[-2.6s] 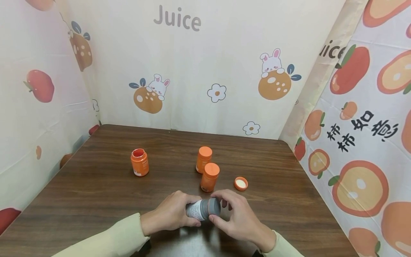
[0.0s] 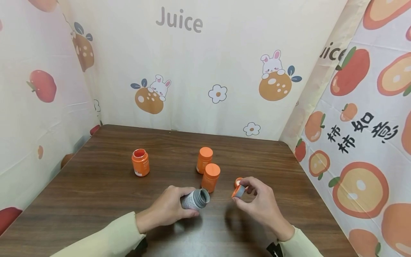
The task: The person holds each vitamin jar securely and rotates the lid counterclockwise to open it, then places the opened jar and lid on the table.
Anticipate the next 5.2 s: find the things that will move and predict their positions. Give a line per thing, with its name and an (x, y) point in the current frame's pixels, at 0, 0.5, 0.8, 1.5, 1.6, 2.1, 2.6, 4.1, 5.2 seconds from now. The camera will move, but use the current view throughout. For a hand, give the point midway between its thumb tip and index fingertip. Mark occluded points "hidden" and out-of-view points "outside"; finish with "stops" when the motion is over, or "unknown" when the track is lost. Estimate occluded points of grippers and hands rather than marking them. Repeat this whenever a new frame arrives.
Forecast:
gray vitamin jar: (193, 200) (192, 197) (190, 192) (185, 185) (185, 184) (183, 182) (182, 178) (169, 157) (164, 158)
gray lid with orange interior: (239, 191) (245, 188) (248, 186) (256, 183) (257, 182) (258, 181) (257, 183) (257, 187) (257, 187)
left hand: (199, 208) (197, 203) (195, 199) (190, 189) (190, 188) (187, 185) (186, 181) (169, 158) (165, 158)
right hand: (237, 194) (244, 190) (248, 188) (257, 184) (258, 183) (260, 182) (259, 185) (260, 190) (258, 186)

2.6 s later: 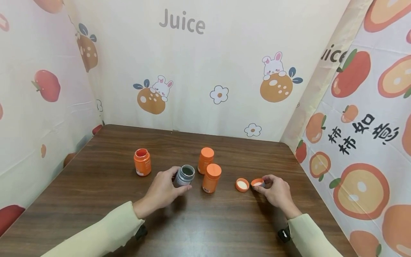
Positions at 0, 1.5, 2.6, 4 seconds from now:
gray vitamin jar: (184, 177) (171, 157) (166, 157) (167, 159)
left hand: (187, 181) (171, 158) (166, 157) (180, 152)

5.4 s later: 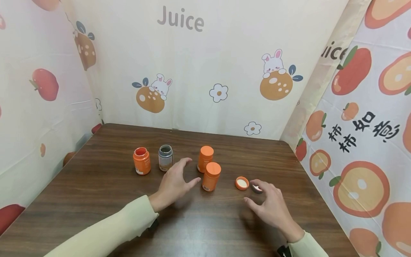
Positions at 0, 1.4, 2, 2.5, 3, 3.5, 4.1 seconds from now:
left hand: (196, 171) (207, 178) (210, 179) (212, 179) (213, 178) (212, 178) (208, 181)
right hand: (248, 193) (232, 207) (230, 208) stops

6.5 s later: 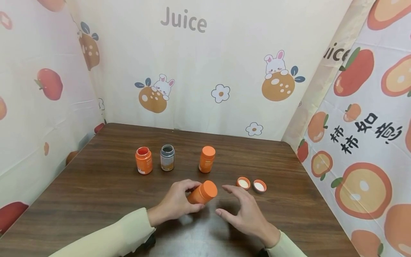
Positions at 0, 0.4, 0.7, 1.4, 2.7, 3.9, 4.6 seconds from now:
orange vitamin jar: (200, 195) (200, 198) (200, 202) (201, 205) (203, 205) (202, 206) hidden
orange jar lid: (209, 190) (210, 194) (211, 198) (214, 202) stops
left hand: (204, 198) (205, 203) (205, 206) (207, 210) stops
right hand: (219, 200) (217, 200) (215, 201) (210, 203) (211, 204) (211, 206) (213, 207)

